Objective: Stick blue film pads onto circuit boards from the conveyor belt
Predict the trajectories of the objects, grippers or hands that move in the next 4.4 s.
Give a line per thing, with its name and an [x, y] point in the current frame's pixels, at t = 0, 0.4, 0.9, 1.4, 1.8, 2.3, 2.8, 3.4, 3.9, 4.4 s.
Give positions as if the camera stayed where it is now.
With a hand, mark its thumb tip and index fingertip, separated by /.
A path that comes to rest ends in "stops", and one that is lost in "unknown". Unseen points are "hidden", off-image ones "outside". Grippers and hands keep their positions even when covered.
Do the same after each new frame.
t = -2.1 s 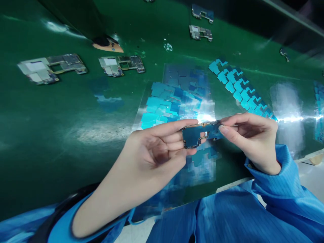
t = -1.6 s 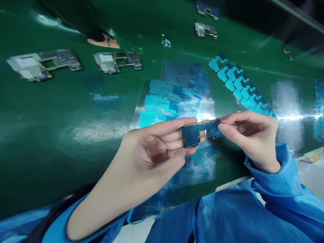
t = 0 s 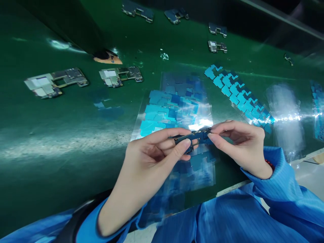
notched circuit board: [193, 139] [198, 138] hidden hidden [226, 61] [290, 32] stops
notched circuit board: [218, 47] [218, 47] [218, 47] [218, 47] [218, 47] [212, 90] [201, 163] [154, 123] [152, 206] [144, 221]
blue film pad: [193, 138] [194, 137] [196, 138] [192, 134] [217, 70] hidden hidden hidden hidden hidden
left hand: [195, 141]/[193, 134] [192, 144]/[192, 136] [195, 145]/[191, 136] [193, 138]/[185, 129] [175, 123]/[174, 109] [175, 127]/[181, 123] [194, 137]/[194, 133] [152, 113]/[153, 110] [191, 139]/[181, 143] [195, 146]/[194, 155]
right hand: [210, 138]/[212, 136] [210, 137]/[212, 136] [208, 137]/[210, 138] [216, 130]/[214, 129] [224, 75]/[222, 86] unknown

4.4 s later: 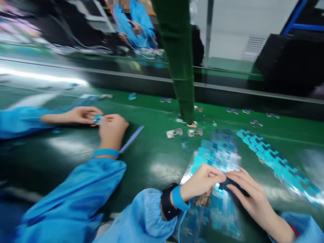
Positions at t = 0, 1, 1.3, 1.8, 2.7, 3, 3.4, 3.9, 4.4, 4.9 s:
notched circuit board: [204, 199] [206, 217] [211, 209] [207, 198] [206, 178] [217, 167] [221, 164] [225, 168] [227, 166] [230, 169]
blue film pad: [225, 182] [237, 185] [234, 184] [232, 175] [234, 167] [239, 168] [241, 168] [230, 176] [229, 173] [229, 170]
left hand: [226, 178]/[224, 188] [227, 192]/[213, 202] [230, 188]/[226, 195] [224, 173]/[220, 177] [211, 159]/[213, 161] [217, 161]/[216, 156] [220, 164]/[218, 154] [220, 164]/[221, 162] [220, 168]/[223, 162] [227, 178]/[226, 164]
right hand: [229, 186]/[226, 177] [253, 186]/[254, 192] [237, 186]/[239, 191] [245, 172]/[241, 167] [249, 173]/[246, 173] [252, 170]/[253, 170] [256, 171]/[256, 173] [242, 174]/[244, 176] [240, 172]/[242, 173] [241, 172]/[243, 171]

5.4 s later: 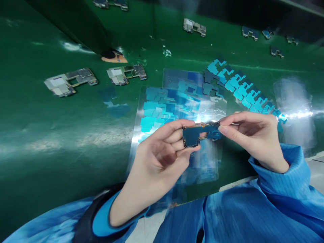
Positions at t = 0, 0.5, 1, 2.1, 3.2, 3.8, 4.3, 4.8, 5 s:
notched circuit board: [201, 133] [201, 133] [200, 134] [199, 133] [196, 133] [198, 130] [195, 136] outside [249, 10]
notched circuit board: [195, 28] [195, 28] [195, 28] [195, 28] [195, 28] [195, 28] [195, 28] [246, 25] [255, 25]
blue film pad: [201, 132] [201, 132] [200, 132] [200, 131] [197, 132] [198, 129] [192, 128] [218, 38] hidden
left hand: [199, 146]/[198, 125] [199, 145]/[198, 125] [198, 146]/[196, 126] [199, 140]/[195, 127] [196, 133]/[195, 127] [194, 133]/[193, 125] [190, 128]/[188, 119] [166, 118]/[172, 116] [168, 118]/[173, 119]
right hand: [219, 128]/[221, 128] [219, 127]/[221, 129] [218, 128]/[221, 129] [219, 130]/[219, 128] [213, 131]/[214, 132] [210, 131]/[215, 125] [209, 137]/[207, 136] [226, 32]/[226, 32] [241, 32]/[243, 26]

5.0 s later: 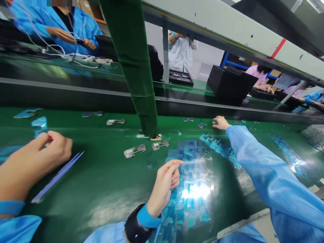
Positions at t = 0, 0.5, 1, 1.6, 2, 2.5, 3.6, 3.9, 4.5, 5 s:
notched circuit board: [215, 122] [217, 125] [204, 134] [177, 158] [165, 179] [174, 197] [170, 190] [174, 190] [183, 191] [195, 168]
blue film pad: hidden hidden hidden hidden hidden hidden [204, 175] [199, 175] [198, 170] [202, 167]
left hand: [182, 162]/[182, 164] [183, 163]/[183, 165] [189, 164]/[186, 160] [177, 157]/[175, 153] [176, 163]/[173, 172] [194, 170]/[188, 181] [180, 160]/[180, 163] [191, 173]/[190, 177] [189, 170]/[186, 186] [193, 170]/[192, 164]
right hand: [212, 123]/[213, 120] [213, 119]/[213, 115] [205, 138]/[206, 135] [198, 187]/[196, 163] [208, 177]/[201, 169] [203, 207]/[193, 188] [210, 174]/[208, 173] [203, 175]/[202, 173] [207, 168]/[208, 170] [211, 166]/[212, 164]

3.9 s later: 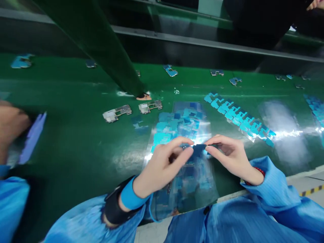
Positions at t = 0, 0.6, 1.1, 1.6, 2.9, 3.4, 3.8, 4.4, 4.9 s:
notched circuit board: [163, 169] [173, 174] [194, 142] [200, 145] [200, 147] [200, 146] [200, 146] [197, 147] [197, 147]
blue film pad: [199, 150] [198, 143] [205, 139] [201, 145] [199, 144] [198, 144] stops
left hand: [188, 147]/[186, 151] [185, 142]/[182, 161] [191, 143]/[191, 133] [194, 155]/[198, 137] [194, 155]/[198, 138] [195, 155]/[197, 139] [196, 155]/[196, 139] [194, 146]/[195, 141] [194, 147]/[194, 141]
right hand: [206, 150]/[203, 147] [211, 141]/[213, 143] [217, 138]/[219, 137] [213, 142]/[214, 140] [212, 141]/[212, 140] [211, 141]/[212, 141] [210, 142]/[211, 141] [209, 145]/[210, 143] [209, 144]/[209, 143]

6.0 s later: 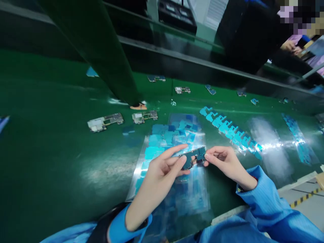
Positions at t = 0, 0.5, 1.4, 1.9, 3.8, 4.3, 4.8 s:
notched circuit board: [193, 157] [208, 92] [213, 92] stops
notched circuit board: [182, 90] [182, 90] [160, 136] [133, 169] [164, 156] [185, 145] [192, 190]
blue film pad: [193, 156] [206, 92] hidden hidden hidden hidden hidden
blue film pad: hidden hidden hidden hidden hidden [271, 140] [198, 157]
clear plastic backing sheet: hidden hidden [184, 182] [186, 172] [270, 139] [270, 148] [270, 148]
left hand: [191, 154]/[188, 144] [177, 149]/[182, 152] [158, 133]/[160, 137] [152, 131]/[155, 149] [165, 133]/[175, 141] [182, 145]/[181, 136] [194, 171]/[196, 170]
right hand: [205, 156]/[205, 159] [209, 89]/[210, 90] [171, 143]/[167, 127] [197, 150]/[191, 141] [278, 127]/[274, 134] [284, 130]/[275, 136] [202, 165]/[199, 164]

